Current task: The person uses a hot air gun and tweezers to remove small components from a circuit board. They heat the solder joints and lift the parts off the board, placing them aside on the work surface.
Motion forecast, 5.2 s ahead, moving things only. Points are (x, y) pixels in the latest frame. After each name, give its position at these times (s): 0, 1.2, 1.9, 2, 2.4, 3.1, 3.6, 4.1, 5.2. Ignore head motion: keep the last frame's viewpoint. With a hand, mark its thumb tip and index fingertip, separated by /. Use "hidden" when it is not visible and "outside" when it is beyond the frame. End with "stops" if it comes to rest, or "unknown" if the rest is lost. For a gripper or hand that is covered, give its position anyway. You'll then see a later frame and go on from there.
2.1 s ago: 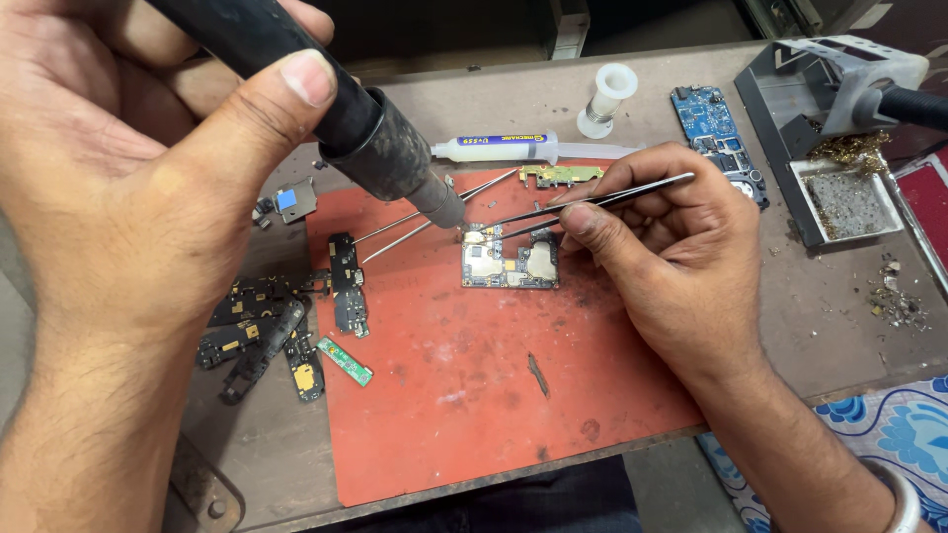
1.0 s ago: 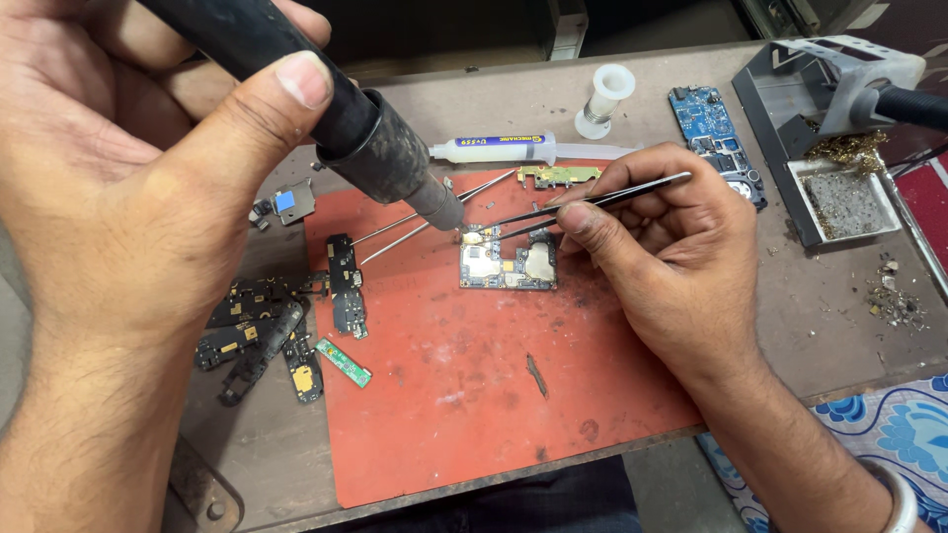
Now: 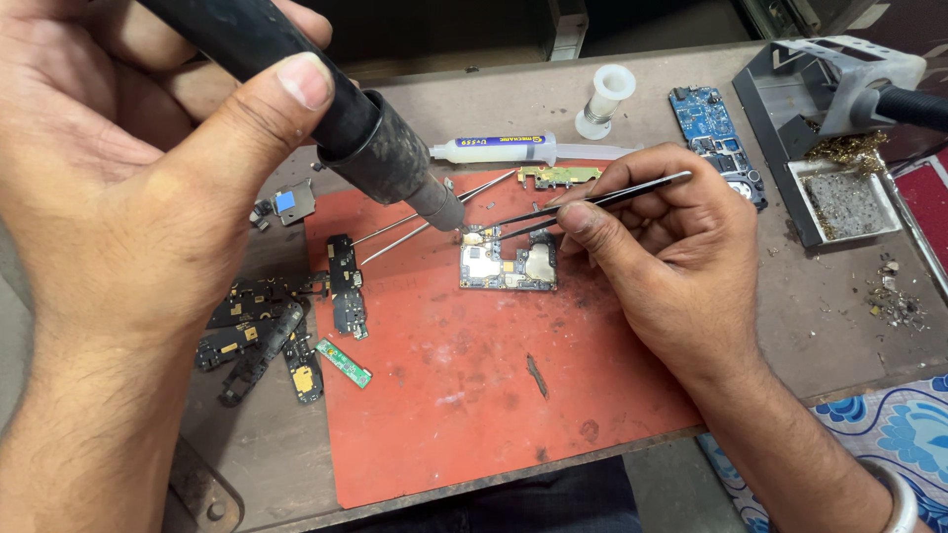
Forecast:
black hot air gun: (338, 116) (338, 121) (339, 121) (343, 124) (354, 127) (360, 133) (340, 125) (336, 122) (325, 103)
dark metal tweezers: (591, 201) (590, 201) (590, 201) (591, 201) (589, 201) (589, 203) (588, 202) (588, 203) (633, 183)
small beige component: (472, 238) (472, 238) (472, 238) (472, 238) (472, 238) (472, 238) (472, 238) (472, 239) (510, 201)
left hand: (301, 81)/outside (305, 82)/outside (305, 82)/outside (314, 83)/outside (329, 94)/outside (331, 99)/outside (306, 90)/outside (303, 87)/(189, 2) (281, 84)/(186, 6)
right hand: (575, 210)/(598, 189) (573, 210)/(596, 189) (574, 208)/(597, 187) (575, 208)/(598, 187) (573, 209)/(596, 188) (573, 210)/(596, 189) (572, 210)/(597, 188) (572, 209)/(595, 188) (619, 183)/(654, 164)

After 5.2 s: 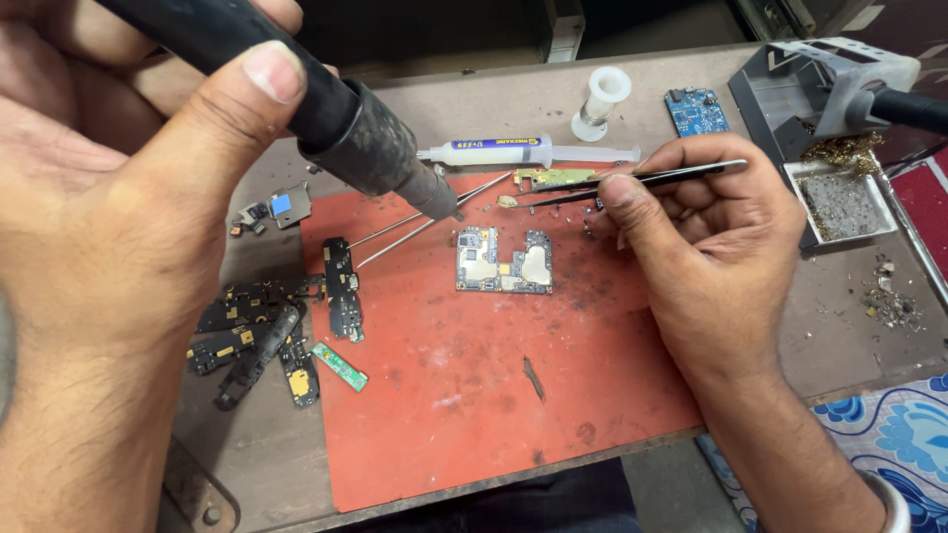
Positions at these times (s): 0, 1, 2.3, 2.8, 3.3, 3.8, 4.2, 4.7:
black hot air gun: (318, 105) (324, 111) (320, 111) (323, 115) (329, 131) (331, 130) (335, 129) (326, 123)
dark metal tweezers: (630, 182) (628, 178) (635, 183) (597, 195) (597, 199) (585, 211) (584, 203) (576, 207)
left hand: (273, 86)/(176, 8) (283, 87)/outside (271, 80)/(208, 31) (274, 76)/(209, 27) (293, 87)/(213, 14) (295, 89)/outside (295, 90)/(219, 5) (287, 84)/(226, 26)
right hand: (615, 183)/(651, 163) (611, 182)/(645, 161) (624, 184)/(666, 145) (616, 179)/(648, 137) (614, 188)/(633, 148) (595, 200)/(612, 178) (601, 181)/(626, 156) (596, 188)/(618, 154)

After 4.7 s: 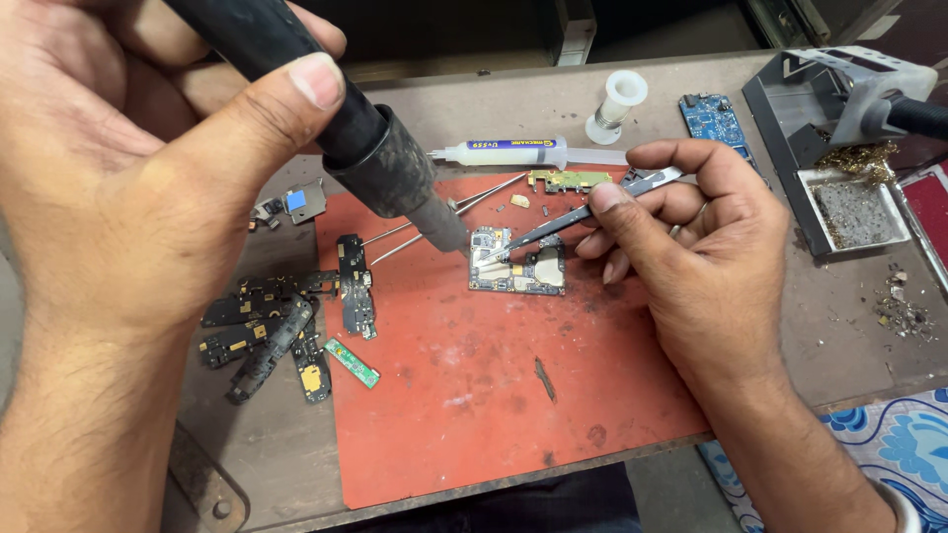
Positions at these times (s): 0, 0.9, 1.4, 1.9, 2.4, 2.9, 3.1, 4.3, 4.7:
black hot air gun: (347, 121) (348, 124) (345, 120) (347, 123) (345, 123) (347, 134) (352, 142) stops
dark metal tweezers: (588, 210) (578, 214) (578, 214) (577, 214) (573, 215) stops
left hand: (310, 82)/(252, 23) (310, 85)/(239, 7) (305, 81)/outside (308, 84)/(226, 2) (307, 86)/(228, 7) (312, 93)/(241, 11) (323, 97)/(257, 20) (321, 107)/(264, 34) (323, 106)/(268, 38)
right hand: (608, 192)/(631, 158) (599, 195)/(620, 160) (602, 190)/(621, 160) (601, 190)/(618, 160) (599, 192)/(611, 161) stops

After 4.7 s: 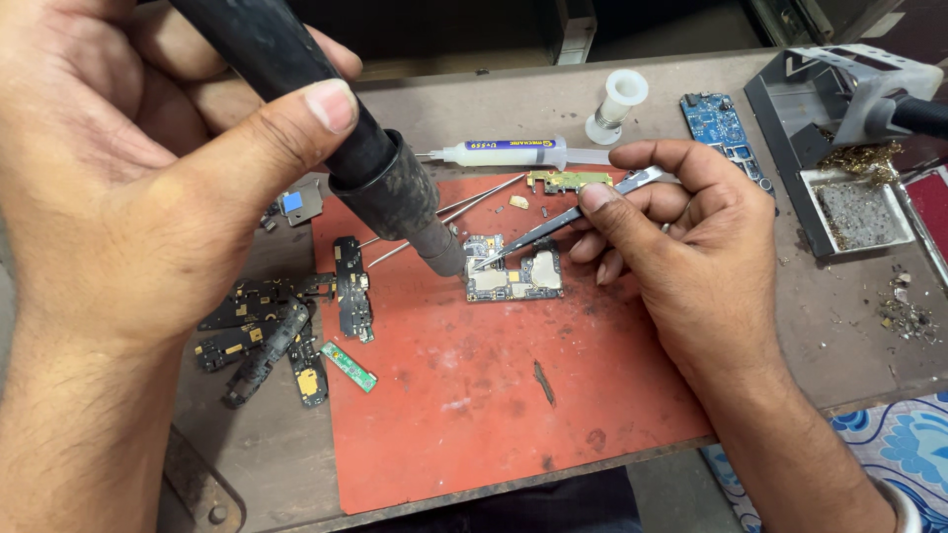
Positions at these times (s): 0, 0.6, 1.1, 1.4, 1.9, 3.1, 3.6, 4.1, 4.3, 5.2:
black hot air gun: (354, 142) (358, 144) (358, 146) (361, 147) (357, 145) (351, 143) (349, 140) (348, 134) (351, 135) (337, 126)
left hand: (323, 103)/(266, 32) (327, 104)/(269, 37) (324, 104)/(273, 39) (331, 99)/(274, 38) (326, 105)/(274, 40) (318, 106)/(257, 23) (317, 100)/(264, 21) (312, 98)/(265, 27) (315, 96)/(263, 18) (302, 89)/(273, 44)

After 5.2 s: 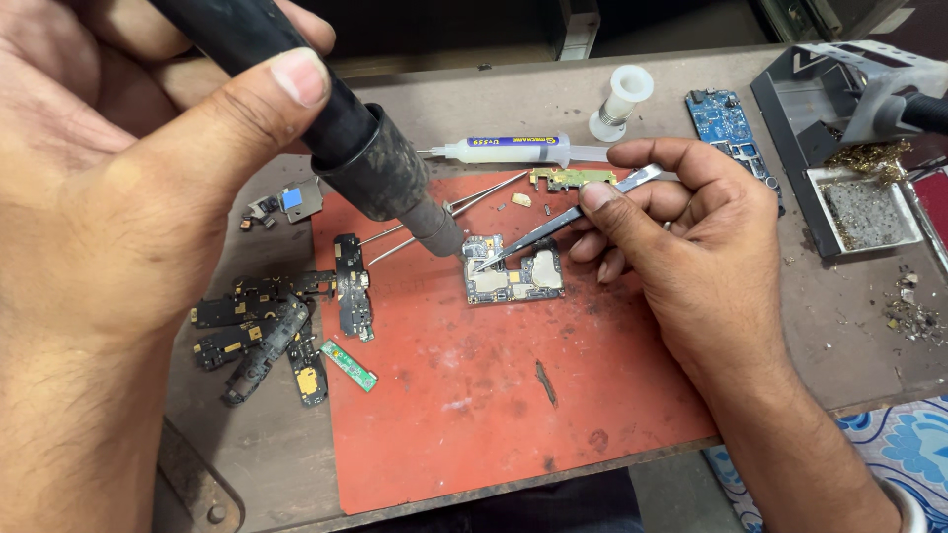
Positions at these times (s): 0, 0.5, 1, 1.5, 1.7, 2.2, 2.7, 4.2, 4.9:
black hot air gun: (333, 121) (338, 120) (343, 127) (343, 131) (341, 132) (347, 140) (354, 145) (352, 147) (345, 142)
left hand: (297, 84)/(268, 38) (302, 83)/(255, 12) (308, 93)/(259, 21) (307, 93)/(257, 19) (306, 95)/(257, 18) (316, 97)/(256, 18) (323, 105)/(274, 39) (324, 109)/(269, 30) (309, 107)/(258, 29)

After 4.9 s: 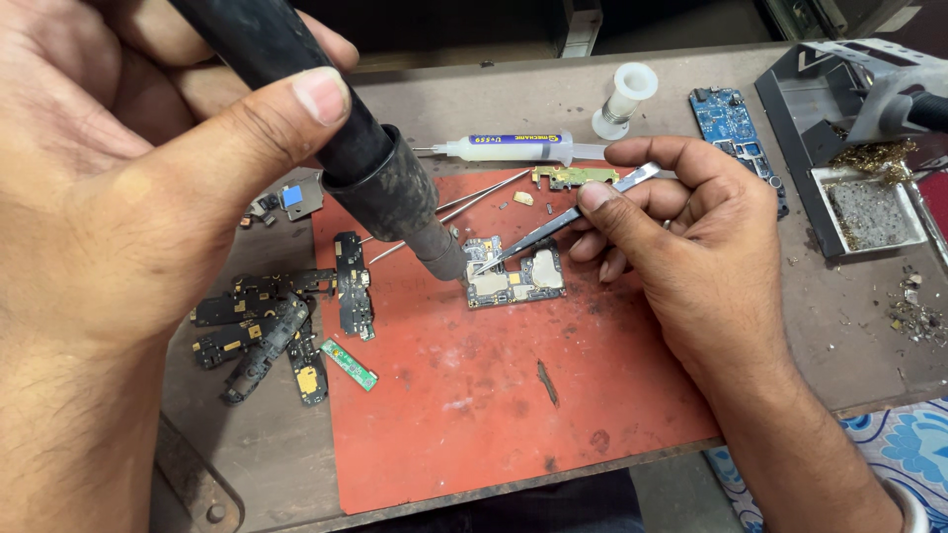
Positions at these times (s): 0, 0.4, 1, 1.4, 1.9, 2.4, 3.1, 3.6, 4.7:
black hot air gun: (348, 138) (361, 149) (382, 150) (382, 149) (323, 126) (325, 127) (333, 123) (331, 115) (311, 140)
left hand: (311, 102)/(260, 22) (332, 97)/(283, 39) (360, 95)/(288, 17) (359, 95)/(287, 17) (287, 87)/(242, 26) (288, 93)/(246, 40) (295, 85)/(257, 21) (300, 83)/(261, 29) (276, 107)/outside
right hand: (592, 191)/(603, 158) (592, 190)/(603, 157) (589, 189)/(600, 156) (590, 189)/(602, 155) (589, 189)/(604, 157) (588, 191)/(599, 158) (589, 191)/(601, 158) (593, 191)/(605, 158) (612, 182)/(625, 153)

